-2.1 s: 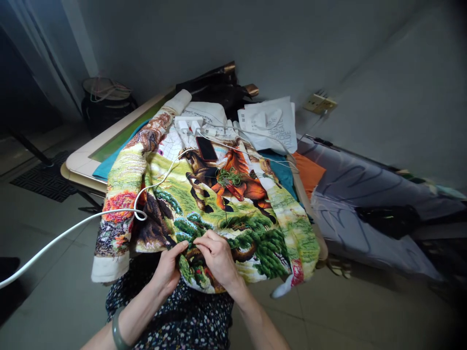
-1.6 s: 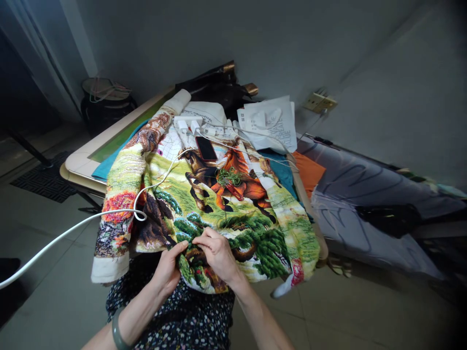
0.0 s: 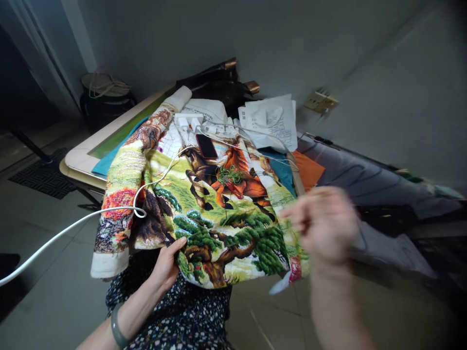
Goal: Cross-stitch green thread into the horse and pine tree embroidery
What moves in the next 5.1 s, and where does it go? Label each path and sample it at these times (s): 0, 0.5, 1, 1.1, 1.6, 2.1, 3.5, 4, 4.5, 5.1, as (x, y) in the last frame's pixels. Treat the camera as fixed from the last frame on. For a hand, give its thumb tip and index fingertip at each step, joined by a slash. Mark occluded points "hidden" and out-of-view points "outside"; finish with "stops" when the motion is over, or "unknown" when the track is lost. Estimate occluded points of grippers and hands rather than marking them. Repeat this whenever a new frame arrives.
needle with green thread: (281, 215) (295, 219) (309, 223) (235, 226) (192, 242) (191, 241) (185, 239) (207, 236) (233, 234) (190, 242)

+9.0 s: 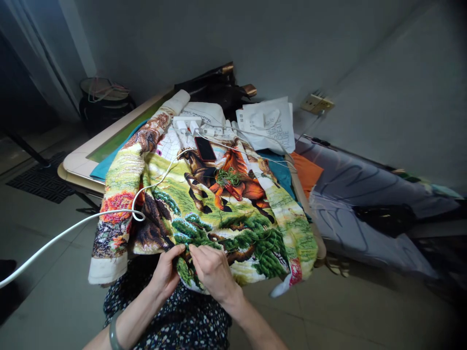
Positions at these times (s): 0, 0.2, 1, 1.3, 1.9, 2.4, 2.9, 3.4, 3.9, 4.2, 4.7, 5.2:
needle with green thread: (189, 246) (190, 246) (194, 241) (189, 246) (187, 256) (180, 264) (181, 263) (182, 265) (193, 247) (191, 246) (188, 245) (191, 243)
right hand: (194, 251)/(188, 252) (196, 247)/(188, 250) (197, 241)/(194, 244) (201, 251)/(191, 254) (191, 253)/(191, 266) (181, 264)/(181, 278) (181, 266)/(181, 280) (181, 274)/(178, 284) (198, 245)/(191, 251) (196, 245)/(189, 251) (192, 244)/(190, 249) (197, 242)/(188, 245)

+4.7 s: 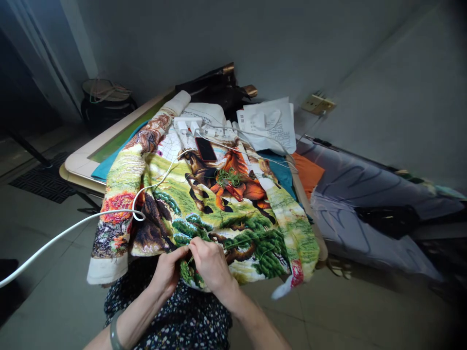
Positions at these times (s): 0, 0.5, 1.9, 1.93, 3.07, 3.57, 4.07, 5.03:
needle with green thread: (189, 246) (192, 244) (192, 244) (192, 244) (188, 253) (187, 235) (204, 240) (235, 250)
right hand: (192, 244)/(190, 250) (198, 243)/(189, 246) (197, 243)/(190, 247) (197, 243)/(190, 247) (191, 250)/(192, 263) (198, 233)/(196, 242) unknown

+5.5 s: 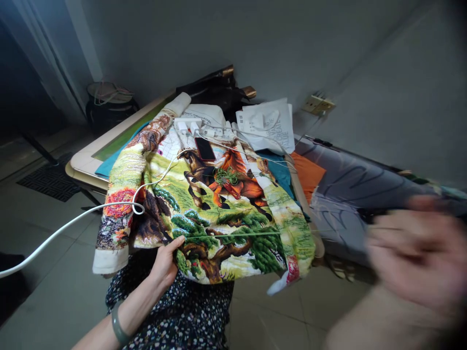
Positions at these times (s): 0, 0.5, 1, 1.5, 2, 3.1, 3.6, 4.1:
needle with green thread: (264, 235) (304, 228) (189, 240) (187, 240) (187, 240) (181, 237) (304, 291) (225, 230)

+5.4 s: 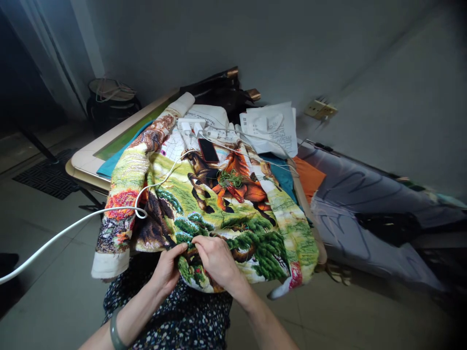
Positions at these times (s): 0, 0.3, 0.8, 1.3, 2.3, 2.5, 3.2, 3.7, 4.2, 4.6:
right hand: (198, 243)/(190, 245) (200, 243)/(190, 244) (199, 243)/(189, 245) (198, 248)/(194, 250) (199, 236)/(193, 242) (197, 236)/(192, 243) (196, 239)/(192, 243) (188, 231)/(192, 239) (198, 241)/(196, 243) (196, 239)/(196, 245)

